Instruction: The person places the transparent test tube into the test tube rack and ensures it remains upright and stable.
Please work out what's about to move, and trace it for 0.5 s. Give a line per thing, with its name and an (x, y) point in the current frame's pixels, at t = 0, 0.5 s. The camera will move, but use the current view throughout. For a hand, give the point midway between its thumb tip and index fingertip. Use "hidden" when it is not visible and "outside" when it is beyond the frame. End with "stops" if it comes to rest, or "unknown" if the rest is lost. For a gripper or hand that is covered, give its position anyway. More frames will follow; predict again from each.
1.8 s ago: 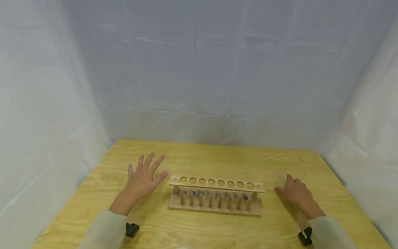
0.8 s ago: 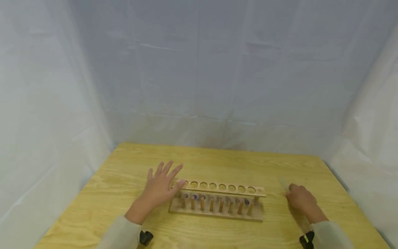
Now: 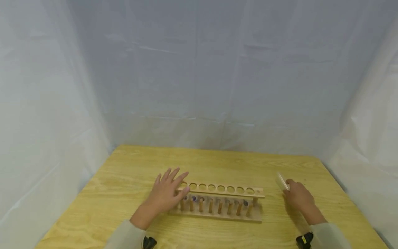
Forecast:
transparent test tube: (292, 197) (286, 186)
right hand: (278, 183) (272, 176)

